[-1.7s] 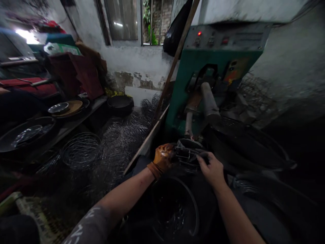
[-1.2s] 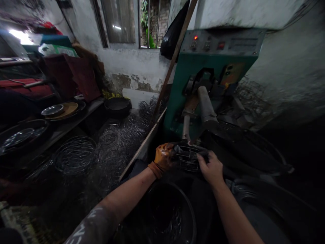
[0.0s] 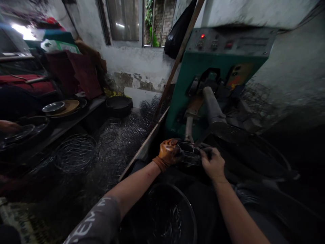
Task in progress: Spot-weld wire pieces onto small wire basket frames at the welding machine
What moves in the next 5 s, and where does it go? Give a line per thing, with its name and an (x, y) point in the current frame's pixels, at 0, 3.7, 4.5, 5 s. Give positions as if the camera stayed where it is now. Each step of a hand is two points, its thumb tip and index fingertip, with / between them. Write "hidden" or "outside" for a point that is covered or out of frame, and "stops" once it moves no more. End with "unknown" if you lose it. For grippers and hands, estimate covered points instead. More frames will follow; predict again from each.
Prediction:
right hand: (201, 150)/(204, 151) (204, 154)/(203, 152) (204, 157)/(199, 154) (199, 149)/(196, 146)

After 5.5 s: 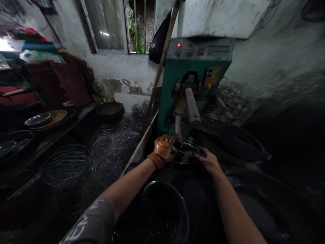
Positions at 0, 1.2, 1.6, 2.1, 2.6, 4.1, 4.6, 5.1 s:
small wire basket frame: (186, 152) (179, 150) (184, 153) (175, 150) (174, 148) (174, 149) (184, 150) (174, 151)
right hand: (199, 155)/(198, 150) (195, 148)/(193, 143) (198, 152)/(197, 149) (188, 145)/(185, 143) (187, 144)/(185, 143) (187, 143)/(184, 140) (200, 153)/(199, 147) (190, 148)/(187, 145)

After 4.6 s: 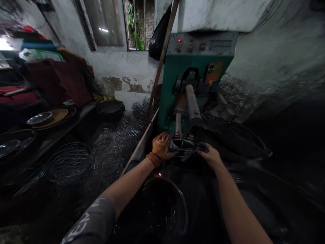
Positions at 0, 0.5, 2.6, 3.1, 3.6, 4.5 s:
small wire basket frame: (184, 148) (174, 149) (174, 147) (174, 147) (175, 149) (181, 153)
left hand: (176, 152)/(173, 134) (166, 152)/(161, 140) (162, 152)/(160, 139) (163, 151)/(160, 139) (164, 152)/(159, 138) (168, 154)/(167, 142)
right hand: (200, 151)/(199, 145) (190, 146)/(187, 143) (187, 142)/(184, 140) (186, 140)/(183, 138) (197, 142)/(195, 137) (202, 154)/(195, 151)

